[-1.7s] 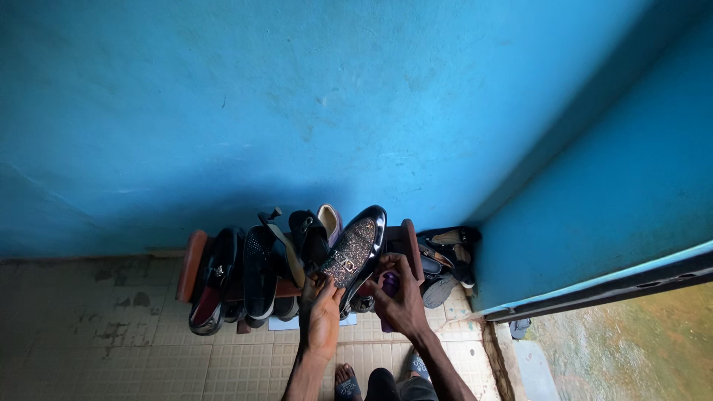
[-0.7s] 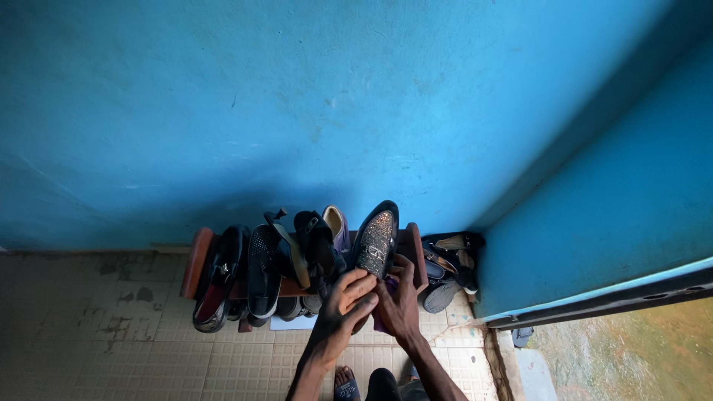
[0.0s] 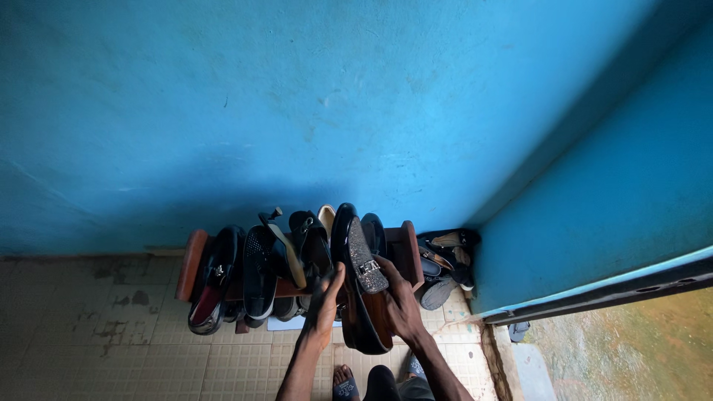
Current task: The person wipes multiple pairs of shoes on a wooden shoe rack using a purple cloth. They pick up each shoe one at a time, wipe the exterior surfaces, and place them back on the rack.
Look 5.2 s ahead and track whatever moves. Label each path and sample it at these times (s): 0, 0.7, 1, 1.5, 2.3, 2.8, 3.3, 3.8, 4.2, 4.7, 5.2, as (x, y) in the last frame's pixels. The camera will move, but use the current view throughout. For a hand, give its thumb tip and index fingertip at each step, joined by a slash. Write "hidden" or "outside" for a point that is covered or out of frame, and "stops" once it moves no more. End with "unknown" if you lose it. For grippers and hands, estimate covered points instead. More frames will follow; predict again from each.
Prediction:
purple cloth: (388, 318) (393, 330) (388, 335) (393, 333) (407, 328) (432, 320) (480, 306) (476, 330) (477, 287) (453, 288) (417, 275)
glittery black buckle loafer: (361, 276) (346, 277) (329, 268) (339, 255) (350, 251) (377, 244) (441, 242) (449, 299) (465, 260) (440, 239) (440, 239)
left hand: (339, 274)/(338, 266) (324, 266)/(341, 271) (319, 260)/(315, 259) (338, 272)/(322, 253) (360, 275)/(341, 251) (393, 268)/(369, 239) (446, 259)/(436, 249) (470, 270)/(459, 264) (458, 267)/(446, 264) (433, 266)/(422, 262) (368, 269)/(368, 280)
right hand: (378, 282)/(374, 257) (361, 288)/(363, 282) (366, 292)/(358, 292) (363, 303)/(358, 290) (378, 296)/(375, 285) (415, 286)/(406, 273) (480, 266)/(477, 264) (479, 288)/(465, 303) (483, 252)/(469, 257) (452, 257)/(444, 262) (405, 254)/(411, 254)

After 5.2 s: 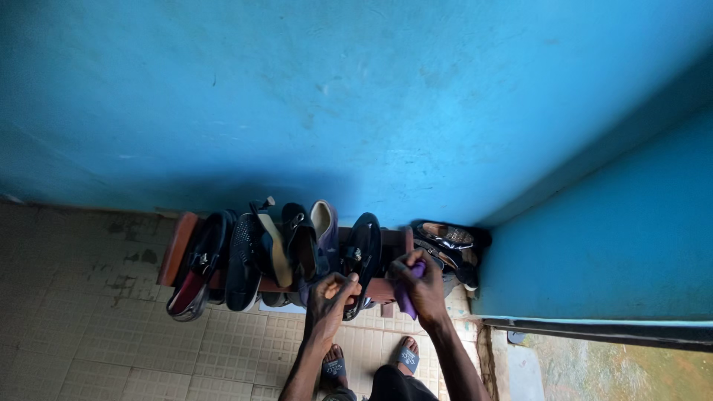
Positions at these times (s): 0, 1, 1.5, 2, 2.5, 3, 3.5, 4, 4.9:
purple cloth: (408, 290) (369, 325) (373, 324) (360, 296) (364, 295) (367, 293) (371, 292) (372, 294) (373, 344)
black patent loafer with red insole: (361, 262) (354, 270) (340, 261) (340, 273) (347, 274) (373, 267) (334, 265) (335, 265) (357, 267)
left hand: (356, 277)/(356, 287) (349, 291)/(336, 273) (334, 271)/(311, 251) (343, 292)/(311, 262) (349, 296)/(322, 270) (362, 309)/(356, 283) (316, 290)/(319, 263) (297, 285)/(314, 256) (335, 292)/(329, 274)
right hand: (398, 266)/(406, 266) (371, 297)/(372, 295) (363, 319)/(370, 303) (340, 302)/(364, 268) (355, 293)/(369, 279) (374, 292)/(381, 271) (362, 292)/(367, 258) (361, 294)/(370, 258) (370, 287)/(358, 280)

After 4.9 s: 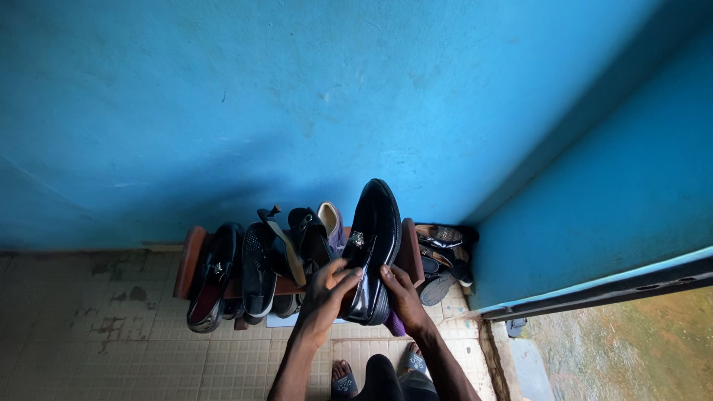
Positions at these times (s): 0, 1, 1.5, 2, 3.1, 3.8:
purple cloth: (394, 323) (390, 320) (393, 310) (396, 303) (443, 312) (467, 312)
black patent loafer with red insole: (371, 252) (382, 251) (376, 249) (361, 249) (449, 259) (457, 293)
left hand: (356, 274)/(345, 264) (372, 301)/(367, 288) (365, 283)/(358, 266) (365, 277)/(357, 248) (408, 272)/(406, 266) (454, 263)/(448, 262)
right hand: (386, 269)/(371, 268) (394, 265)/(378, 266) (405, 262)/(376, 265) (405, 254)/(381, 264) (464, 274)/(444, 278) (482, 278)/(464, 284)

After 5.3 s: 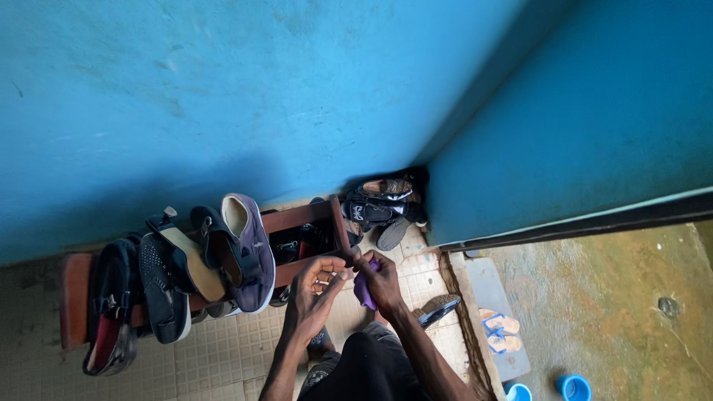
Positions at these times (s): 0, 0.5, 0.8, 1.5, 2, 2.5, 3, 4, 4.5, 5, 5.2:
purple cloth: (365, 286) (332, 301) (300, 307) (306, 331) (297, 332) (268, 319) (236, 296) (403, 288) (380, 277) (367, 278) (345, 280)
black buckled slide sandal: (222, 246) (222, 246) (222, 246) (222, 246) (222, 246) (222, 246) (210, 240) (398, 229) (363, 224) (348, 228) (348, 228)
left hand: (345, 273)/(343, 267) (308, 294)/(308, 285) (283, 293)/(287, 286) (281, 289)/(284, 283) (272, 300)/(275, 294) (233, 326)/(231, 317) (218, 321)/(220, 313) (347, 287)/(344, 278) (336, 291)/(332, 285) (305, 291)/(301, 283) (284, 295)/(280, 286)
right hand: (356, 256)/(357, 268) (323, 268)/(327, 270) (289, 277)/(292, 272) (295, 303)/(296, 298) (283, 305)/(285, 300) (240, 298)/(249, 286) (221, 269)/(239, 252) (407, 257)/(408, 251) (380, 249)/(376, 248) (358, 251)/(358, 248) (333, 253)/(332, 246)

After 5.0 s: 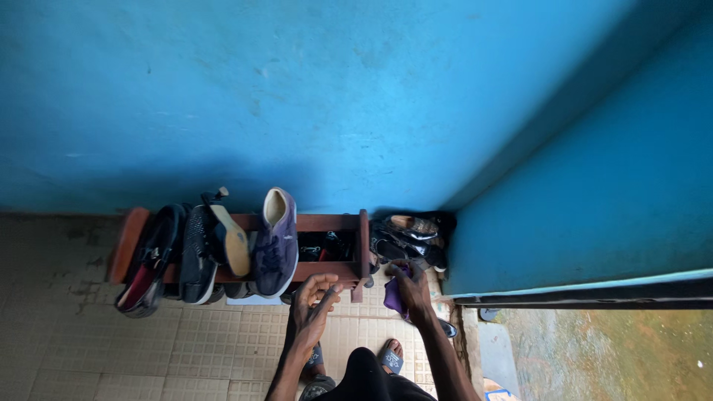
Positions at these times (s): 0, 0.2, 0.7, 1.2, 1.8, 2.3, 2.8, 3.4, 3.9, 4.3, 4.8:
purple cloth: (394, 295) (377, 288) (292, 311) (298, 308) (335, 297) (340, 297) (342, 301) (337, 298) (336, 309) (340, 309) (370, 307)
purple canvas sneaker: (275, 243) (275, 243) (275, 243) (277, 241) (276, 264) (277, 270) (278, 270) (276, 272) (286, 271) stops
left hand: (340, 287)/(336, 281) (320, 285)/(317, 278) (267, 290)/(264, 285) (266, 290)/(263, 283) (249, 269)/(242, 262) (266, 285)/(270, 272) (265, 286)/(266, 287) (280, 304)/(276, 297) (272, 296)/(271, 282) (270, 298)/(270, 280) (262, 310)/(279, 277)
right hand: (392, 267)/(392, 266) (372, 259)/(372, 254) (274, 287)/(288, 284) (294, 278)/(293, 283) (323, 271)/(321, 265) (328, 268)/(327, 265) (351, 260)/(340, 267) (356, 258)/(335, 261) (346, 274)/(348, 250) (351, 275)/(352, 248) (379, 270)/(377, 273)

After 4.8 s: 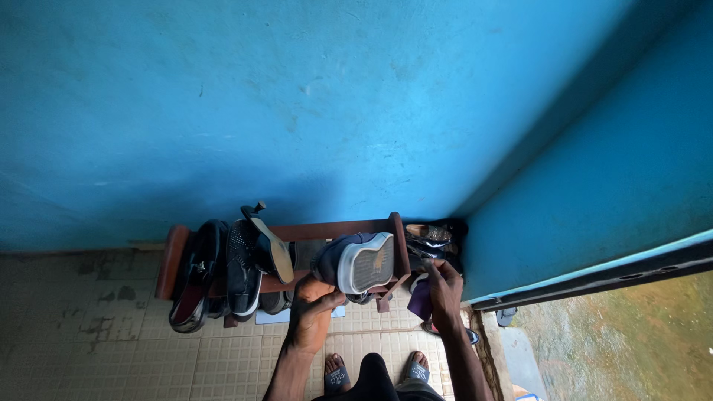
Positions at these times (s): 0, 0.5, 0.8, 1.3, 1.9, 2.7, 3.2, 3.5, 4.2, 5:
purple cloth: (421, 297) (479, 295) (520, 310) (530, 349) (485, 321) (437, 290) (354, 297) (346, 304) (352, 307) (370, 301)
purple canvas sneaker: (355, 262) (423, 284) (464, 299) (476, 325) (441, 249) (414, 249) hidden hidden hidden hidden
black high-heeled mule with tan sole: (271, 245) (271, 245) (271, 245) (271, 245) (271, 245) (271, 245) (271, 245) (269, 249) (310, 250) (354, 266)
left hand: (339, 297)/(347, 269) (418, 299)/(422, 284) (470, 319)/(471, 305) (482, 325)/(468, 313) (448, 294)/(435, 289) (381, 291)/(375, 286) (300, 280)/(279, 269) (290, 277)/(247, 248) (323, 272)/(303, 245) (351, 285)/(331, 249)
right hand: (426, 262)/(423, 265) (464, 281)/(452, 255) (507, 329)/(478, 285) (492, 350)/(478, 314) (444, 278)/(443, 269) (425, 271)/(423, 267) (343, 268)/(343, 273) (334, 275)/(335, 280) (330, 295)/(338, 276) (377, 251)/(363, 259)

